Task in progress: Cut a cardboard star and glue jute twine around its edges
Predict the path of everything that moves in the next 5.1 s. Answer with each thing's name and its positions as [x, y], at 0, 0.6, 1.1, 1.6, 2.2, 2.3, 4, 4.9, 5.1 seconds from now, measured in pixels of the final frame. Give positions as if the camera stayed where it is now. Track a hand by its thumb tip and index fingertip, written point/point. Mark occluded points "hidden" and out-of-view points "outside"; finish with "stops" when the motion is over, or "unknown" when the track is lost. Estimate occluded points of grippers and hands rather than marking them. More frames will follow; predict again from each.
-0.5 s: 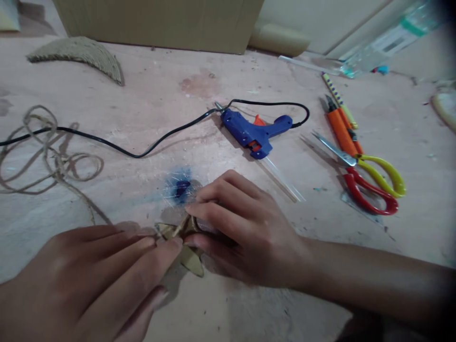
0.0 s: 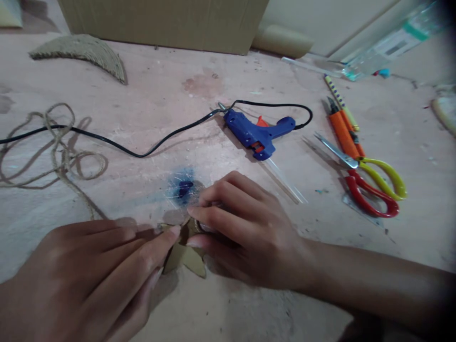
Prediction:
jute twine: hidden [61, 160] [61, 160] [61, 160] [61, 160] [61, 160] [58, 159] [51, 157] [51, 157]
right hand: [186, 245]/[194, 224] [186, 242]/[192, 224] [187, 232]/[191, 222] [188, 234]/[192, 221] [187, 234]/[187, 222] [187, 233]/[187, 223] [187, 237]/[188, 231] [188, 235]/[179, 223] [191, 232]/[179, 227]

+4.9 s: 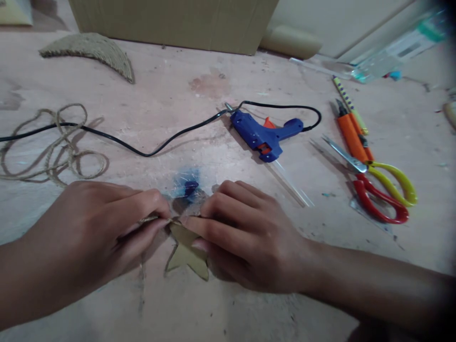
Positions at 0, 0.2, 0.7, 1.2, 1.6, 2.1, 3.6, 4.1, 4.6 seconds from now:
cardboard star: [187, 249] [187, 248] [187, 249] [187, 250] [188, 248] [188, 257] [180, 248] [180, 244] [184, 233]
jute twine: [61, 155] [61, 154] [60, 153] [62, 151] [58, 152] [51, 155] [53, 152] stops
left hand: [165, 215]/[162, 223] [163, 213]/[163, 223] [160, 222]/[155, 231] [161, 225]/[149, 231] [161, 230]/[154, 238] [176, 240]/[176, 230] [167, 252]/[173, 270] [158, 245]/[175, 274] [169, 236]/[162, 257]
right hand: [194, 236]/[184, 224] [197, 233]/[184, 227] [198, 232]/[186, 230] [195, 237]/[183, 231] [193, 235]/[188, 215] [187, 254]/[203, 238] [193, 238]/[191, 251] [188, 235]/[198, 260] [204, 228]/[194, 216]

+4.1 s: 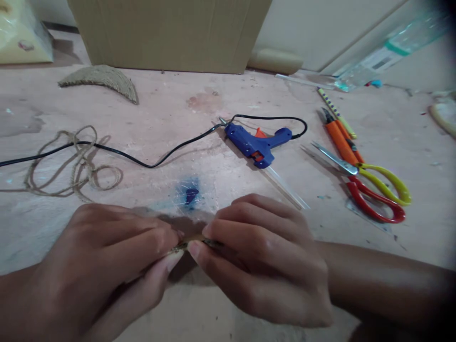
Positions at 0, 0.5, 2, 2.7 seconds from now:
cardboard star: [183, 246] [186, 235] [182, 225] [180, 215]
left hand: [164, 246]/[180, 273] [174, 238]/[168, 258] [164, 221]/[158, 231] [162, 218]/[150, 235]
right hand: [190, 238]/[200, 261] [205, 231]/[194, 219] [190, 228]/[180, 225] [186, 243]/[183, 239]

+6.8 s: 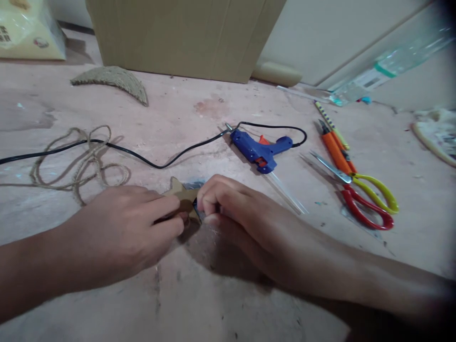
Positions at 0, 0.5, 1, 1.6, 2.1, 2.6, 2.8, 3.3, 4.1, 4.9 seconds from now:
blue hot glue gun: [257, 151] [257, 151] [257, 151] [262, 153] [274, 171] [284, 203] [290, 223] [256, 246] [246, 251] [238, 252]
left hand: [173, 223]/[165, 236] [181, 228]/[177, 229] [160, 218]/[168, 236] [184, 224]/[169, 239] [175, 220]/[171, 236] [170, 212]/[173, 227] [165, 211]/[167, 229] [165, 214]/[161, 228] stops

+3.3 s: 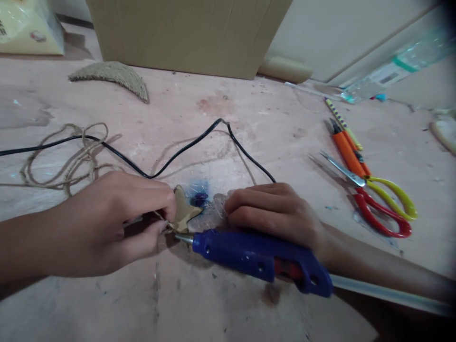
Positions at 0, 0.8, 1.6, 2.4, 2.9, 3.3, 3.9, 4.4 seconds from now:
blue hot glue gun: [262, 258] [251, 264] [242, 265] [242, 265] [248, 261] [252, 259] [257, 258] [261, 258]
right hand: [244, 243]/[232, 232] [233, 238]/[232, 236] [225, 235]/[228, 238] [236, 238]/[228, 237] [234, 231]/[232, 236] [237, 229]/[233, 233] [241, 233]/[238, 235] [238, 237]/[239, 235]

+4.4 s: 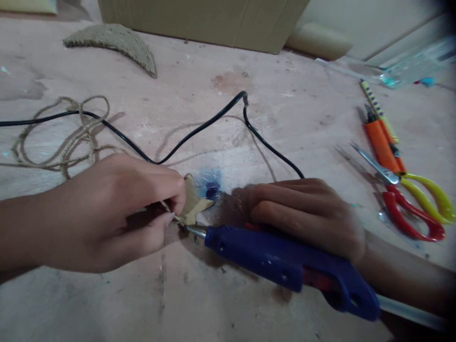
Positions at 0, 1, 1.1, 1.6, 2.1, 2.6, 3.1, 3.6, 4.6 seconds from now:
cardboard star: [192, 203] [192, 205] [192, 205] [191, 205] [191, 207] [186, 213] [178, 213] [176, 218] [208, 253]
jute twine: [71, 139] [72, 140] [72, 140] [72, 139] [70, 139] [53, 142] [49, 127] [56, 143] [63, 136]
blue hot glue gun: [294, 264] [307, 269] [308, 270] [311, 272] [364, 243] [275, 137] [284, 138] stops
left hand: [168, 208]/[167, 222] [161, 208]/[167, 221] [164, 207]/[167, 221] [162, 208]/[165, 222] [168, 207]/[168, 223] [159, 205]/[173, 215] [157, 209]/[177, 207] [160, 220]/[131, 251] [191, 213]/[171, 224]
right hand: [257, 233]/[255, 230] [256, 231]/[269, 239] [259, 232]/[271, 242] [257, 232]/[275, 243] [332, 241]/[306, 225] [302, 133]/[267, 116] outside outside/[219, 341] [217, 229]/[198, 223]

